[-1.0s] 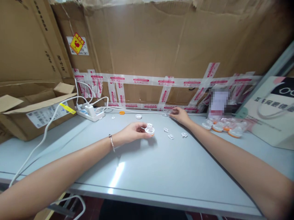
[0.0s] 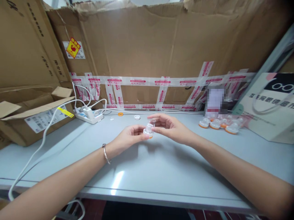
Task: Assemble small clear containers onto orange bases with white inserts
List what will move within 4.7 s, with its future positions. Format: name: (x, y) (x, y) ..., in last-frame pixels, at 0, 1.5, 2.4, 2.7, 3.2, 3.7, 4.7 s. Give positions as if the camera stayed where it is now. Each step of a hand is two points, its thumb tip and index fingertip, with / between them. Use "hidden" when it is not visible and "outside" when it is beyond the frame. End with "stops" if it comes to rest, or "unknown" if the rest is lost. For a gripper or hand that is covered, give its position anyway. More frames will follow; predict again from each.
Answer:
orange base with fitted white insert: (148, 133) (146, 135) (148, 132) (142, 124) (143, 126) (144, 128) (144, 131)
small clear container: (150, 127) (148, 129) (150, 129) (142, 119) (142, 121) (142, 123) (146, 127)
left hand: (151, 136)/(152, 131) (150, 138)/(151, 132) (152, 140)/(150, 134) (144, 127)/(145, 123) (146, 129)/(147, 127) (146, 129)/(149, 132) (148, 136)/(143, 130)
right hand: (153, 129)/(148, 119) (149, 132)/(146, 126) (144, 133)/(151, 117) (151, 123)/(151, 120) (146, 130)/(146, 127) (148, 129)/(145, 131) (148, 125)/(145, 126)

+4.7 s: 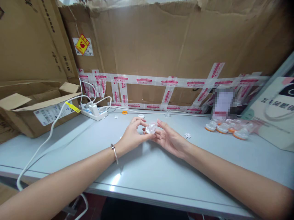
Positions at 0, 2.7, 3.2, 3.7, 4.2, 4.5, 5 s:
orange base with fitted white insert: (150, 130) (229, 135) (227, 134) stops
small clear container: (153, 126) (231, 130) (228, 129) stops
orange round base: (124, 112) (124, 112) (124, 112) (124, 112) (125, 113) (126, 115) (156, 139)
white gear with peg: (116, 117) (115, 118) (155, 143) stops
left hand: (154, 135)/(149, 129) (119, 116)/(118, 116) (155, 145)/(157, 145) (120, 113)/(120, 114) (125, 115)/(126, 113) (129, 116)/(128, 116) (153, 140)/(156, 142)
right hand: (155, 124)/(151, 125) (223, 131)/(242, 125) (233, 117)/(242, 112) (222, 116)/(224, 114) (207, 121)/(207, 120) (206, 122)/(207, 123) (205, 124)/(204, 124)

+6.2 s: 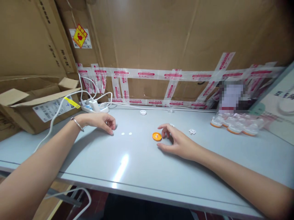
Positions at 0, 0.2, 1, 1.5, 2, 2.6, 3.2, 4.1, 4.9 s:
left hand: (112, 133)/(112, 130) (114, 134)/(113, 132) (158, 137)/(158, 139) (157, 136)/(156, 137) (156, 138)/(158, 141) (152, 135)/(155, 137) (153, 137)/(157, 138) (152, 138)/(156, 141) (150, 139)/(154, 142)
right hand: (159, 145)/(159, 130) (159, 144)/(157, 131) (157, 141)/(156, 137) (156, 141)/(155, 137) (157, 141)/(155, 136) (159, 139)/(158, 134) (158, 139)/(155, 138) (158, 140)/(154, 141) (158, 140)/(154, 141)

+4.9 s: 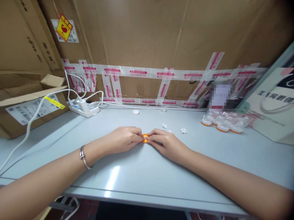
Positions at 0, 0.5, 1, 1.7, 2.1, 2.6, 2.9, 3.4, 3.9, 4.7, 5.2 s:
tiny white gear: hidden (113, 136) (115, 134) (141, 131) stops
tiny white gear: hidden (121, 134) (121, 134) (121, 134) (121, 134) (121, 134) (122, 135) (147, 142) (147, 131) stops
left hand: (140, 141)/(144, 143) (117, 125)/(119, 125) (113, 135)/(114, 136) (139, 131)/(143, 134) (138, 133)/(143, 134) (129, 125)/(130, 125) (122, 131)/(123, 133) (142, 140)/(147, 139) (137, 132)/(144, 129) (137, 133)/(143, 132) (138, 132)/(144, 132)
right hand: (148, 142)/(144, 143) (148, 143)/(145, 139) (149, 143)/(145, 133) (146, 136)/(144, 127) (146, 136)/(144, 127) (145, 137)/(145, 128) (148, 134)/(147, 122) (149, 141)/(145, 135) (152, 129)/(146, 129) (150, 133)/(145, 134) (150, 132)/(144, 130)

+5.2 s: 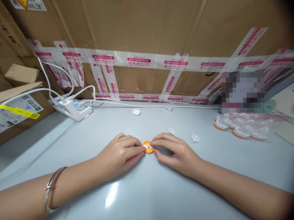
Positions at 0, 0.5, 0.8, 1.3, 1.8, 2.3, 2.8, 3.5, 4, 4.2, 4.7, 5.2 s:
white lattice basket frame: (195, 139) (195, 139) (195, 139) (181, 126) (154, 152) (143, 135) (146, 140) (152, 148) (152, 149) (152, 148) (153, 151) (152, 151)
white lattice flap: (180, 142) (180, 142) (180, 142) (180, 142) (180, 143) (180, 144) (172, 138) (153, 149) (154, 151) (153, 149) (154, 152) (154, 152)
left hand: (141, 152)/(148, 150) (140, 147)/(145, 146) (140, 147)/(145, 147) (140, 146)/(146, 144) (148, 157)/(155, 156) (136, 139)/(139, 139) (138, 144)/(144, 143) (140, 154)/(150, 153) (141, 156)/(151, 154) (140, 154)/(150, 153) (142, 156)/(152, 154) (147, 157)/(152, 153)
right hand: (157, 150)/(149, 147) (175, 125)/(172, 124) (193, 124)/(192, 124) (181, 129)/(180, 129) (151, 155)/(155, 149) (184, 150)/(176, 146) (172, 138)/(171, 139) (157, 147)/(148, 143) (157, 148)/(146, 144) (157, 149)/(147, 143) (156, 155)/(150, 147) (154, 154)/(149, 149)

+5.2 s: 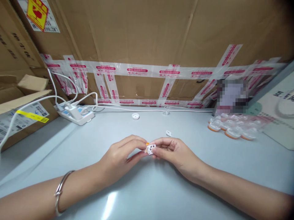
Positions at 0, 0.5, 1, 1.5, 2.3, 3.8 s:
orange round base: (148, 145) (148, 145) (148, 145) (148, 145) (148, 145) (148, 152)
white lattice basket frame: (150, 149) (152, 149) (178, 121) (165, 128) (155, 139) (147, 141)
white lattice flap: (152, 149) (153, 148) (178, 122) (165, 128) (155, 138) (147, 140)
white lattice flap: (169, 133) (169, 133) (170, 133) (153, 127) (154, 140) (147, 142)
left hand: (145, 153)/(149, 150) (146, 159)/(153, 156) (163, 135)/(172, 134) (154, 130)/(161, 127) (153, 141)/(158, 136) (149, 147)/(153, 141)
right hand: (151, 150)/(147, 146) (151, 150)/(148, 144) (177, 116)/(174, 112) (166, 128)/(163, 122) (158, 141)/(151, 132) (150, 155)/(149, 140)

